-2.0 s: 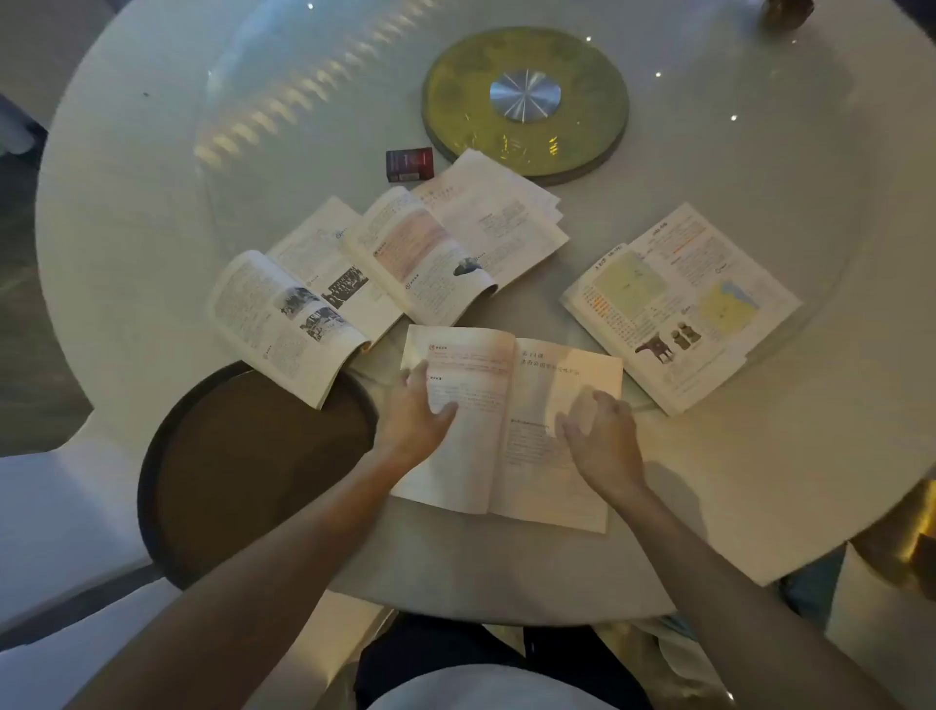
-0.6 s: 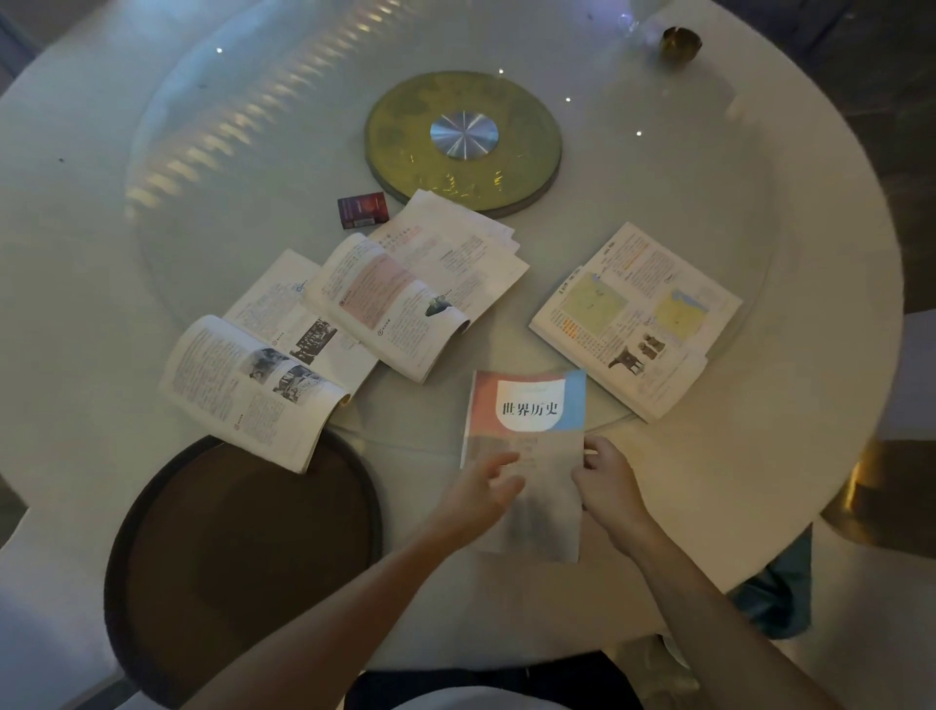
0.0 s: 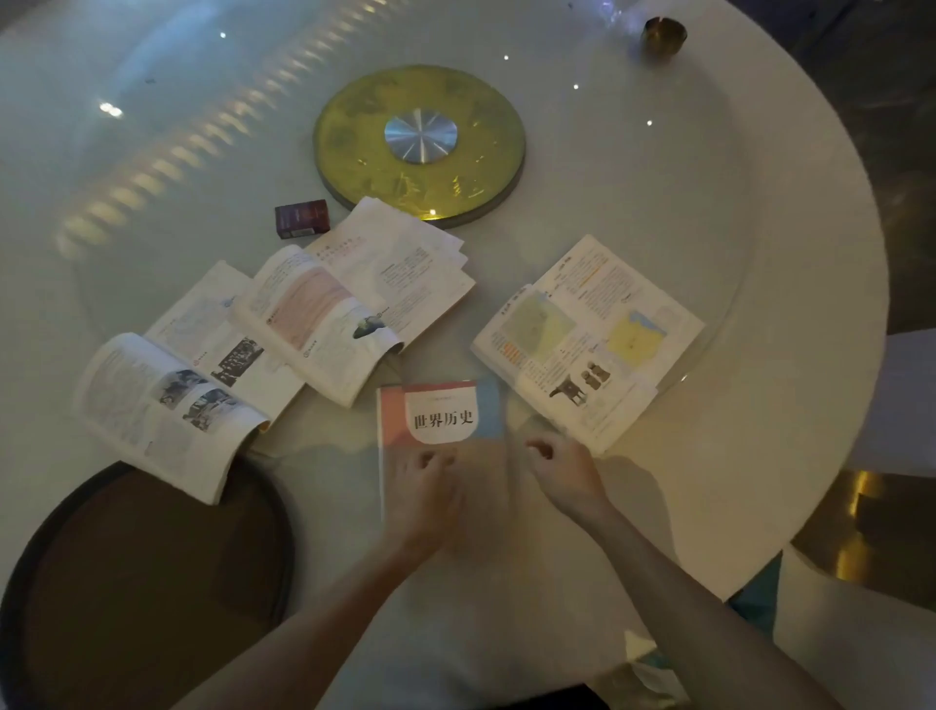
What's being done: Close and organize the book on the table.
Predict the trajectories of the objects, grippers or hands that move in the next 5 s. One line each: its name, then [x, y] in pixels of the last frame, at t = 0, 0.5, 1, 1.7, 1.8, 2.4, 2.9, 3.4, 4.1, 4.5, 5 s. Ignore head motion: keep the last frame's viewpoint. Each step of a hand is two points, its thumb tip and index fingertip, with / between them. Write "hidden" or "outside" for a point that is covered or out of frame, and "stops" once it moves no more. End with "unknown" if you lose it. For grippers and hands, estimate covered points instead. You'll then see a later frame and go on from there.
World History textbook with gray, red and blue cover: [443, 471] [418, 471] [418, 471] [418, 471] [418, 471] [418, 471] [418, 471] hidden hidden hidden hidden
Chinese History textbook with horses on the cover: [588, 343] [578, 345] [581, 353] [604, 358] [620, 353] [568, 354] [472, 453] [455, 477] stops
left hand: [457, 490]/[452, 466] [561, 393]/[552, 405] [562, 352]/[543, 384] [578, 347]/[572, 335] [623, 359]/[620, 345] [520, 379]/[527, 391] [420, 479]/[420, 478] [404, 515]/[389, 507] [320, 350]/[315, 373] [307, 347]/[303, 348] [259, 349]/[252, 343]
right hand: [532, 454]/[522, 465] [669, 317]/[671, 315] [660, 373]/[686, 367] [683, 359]/[660, 346] [672, 341]/[647, 343] [617, 349]/[603, 323] [518, 451]/[503, 441] [494, 474]/[504, 461] [433, 271]/[452, 254] [432, 281]/[442, 275] [423, 258]/[414, 274]

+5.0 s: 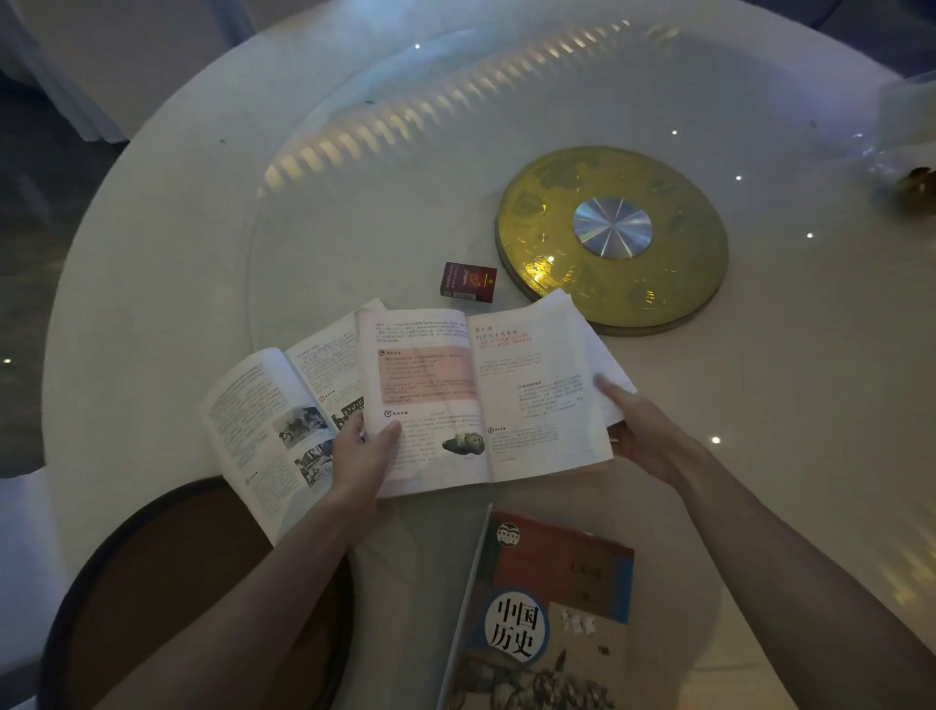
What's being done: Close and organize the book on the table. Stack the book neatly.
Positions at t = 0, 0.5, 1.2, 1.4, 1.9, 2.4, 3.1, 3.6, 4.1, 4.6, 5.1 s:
World History textbook with blue-green picture cover: [483, 395] [484, 397] [484, 399] [479, 399] [484, 387] [531, 392] [559, 633] [544, 658] [550, 650] [574, 545] [553, 546]
Chinese History textbook with golden relief cover: [304, 419] [304, 419] [304, 419] [304, 419] [304, 419] [304, 419] [304, 419] [304, 419] [304, 419] [304, 419] [328, 415]
left hand: [395, 424]/[389, 409] [403, 423]/[395, 408] [407, 425]/[399, 410] [401, 425]/[394, 411] [412, 405]/[411, 387] [498, 433]/[487, 402] [493, 611]/[487, 584] [484, 656]/[479, 622] [486, 631]/[488, 604] [509, 544]/[517, 530] [335, 450]/[317, 434]
right hand: [597, 383]/[577, 392] [608, 408]/[587, 403] [568, 403]/[567, 405] [560, 400]/[559, 402] [564, 387]/[551, 372] [551, 408]/[535, 376] [599, 668]/[599, 654] [599, 709]/[611, 705] [612, 681]/[606, 695] [634, 556]/[623, 574] [500, 429]/[519, 407]

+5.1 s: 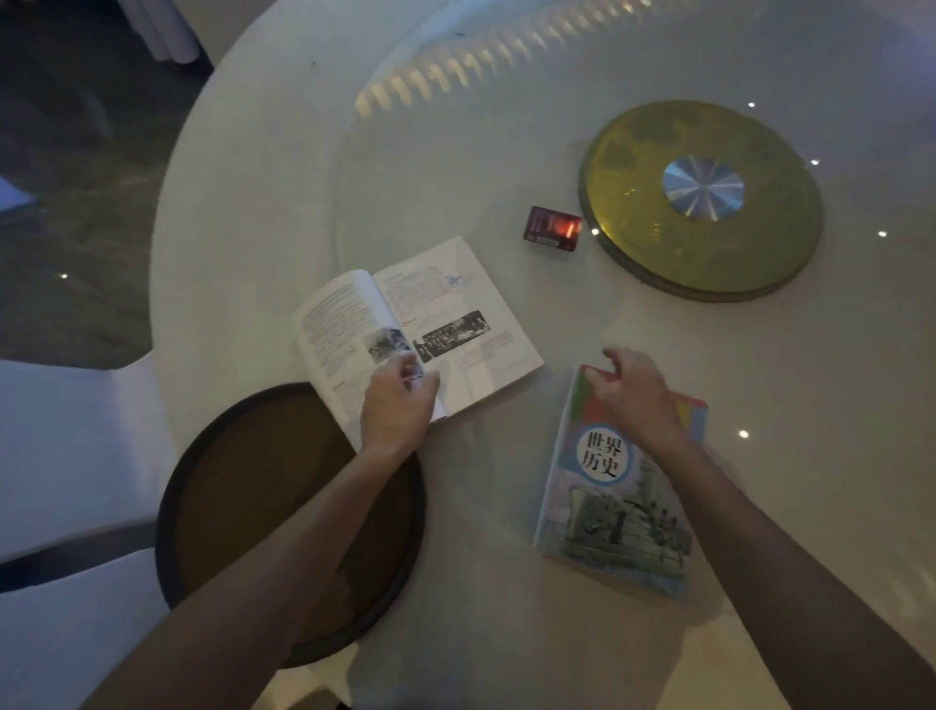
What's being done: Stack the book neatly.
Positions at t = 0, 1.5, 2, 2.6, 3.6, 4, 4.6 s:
Chinese History textbook with golden relief cover: [414, 340] [431, 367] [467, 376] [608, 423] [623, 483] [618, 475] [621, 482]
left hand: [431, 368]/[411, 353] [368, 351]/[372, 345] [437, 418]/[420, 403] [577, 472]/[567, 437] [571, 472]/[568, 465] [576, 465]/[567, 454] [576, 475]/[562, 439]
right hand: [584, 370]/[600, 354] [487, 367]/[474, 348] [536, 396]/[510, 379] [670, 461]/[657, 450] [689, 520]/[685, 528] [680, 514]/[677, 528] [689, 514]/[684, 538]

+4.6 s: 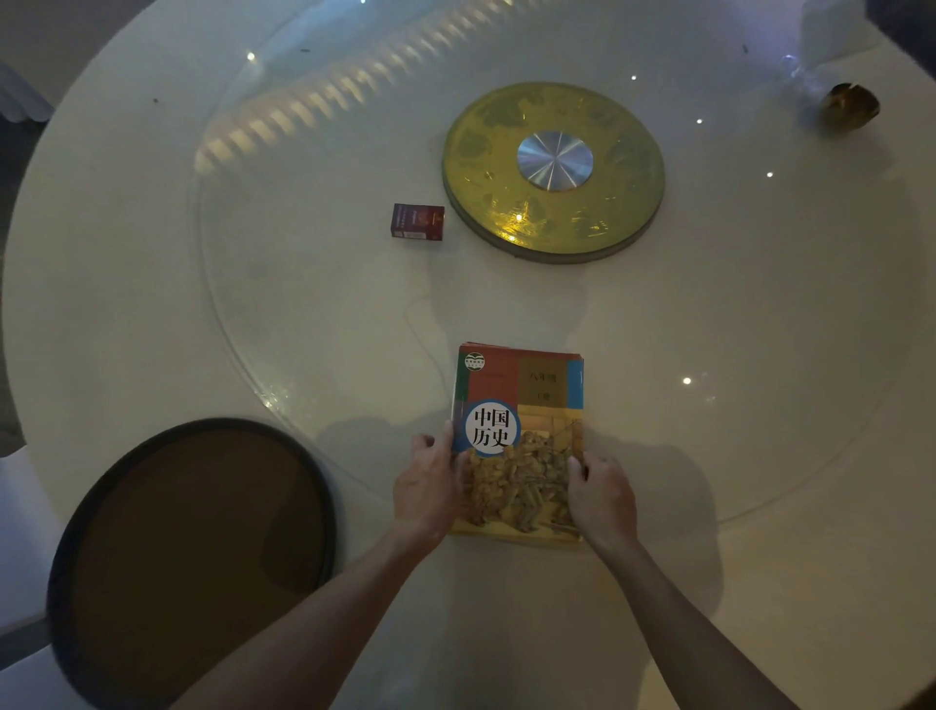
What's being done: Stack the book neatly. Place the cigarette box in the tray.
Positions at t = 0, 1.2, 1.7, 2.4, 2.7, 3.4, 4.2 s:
red cigarette box: [417, 223] [417, 223] [417, 223] [417, 223] [418, 221] [355, 302] [223, 508]
left hand: [464, 448]/[449, 417] [510, 362]/[510, 329] [519, 352]/[521, 344] [403, 232]/[385, 222] [396, 242]/[402, 220] [328, 313]/[320, 308] [210, 534]/[199, 523]
right hand: [576, 458]/[576, 482] [509, 563]/[502, 554] [501, 530]/[505, 517] [495, 272]/[489, 262] [449, 239]/[444, 222] [378, 307]/[383, 295] [240, 497]/[251, 485]

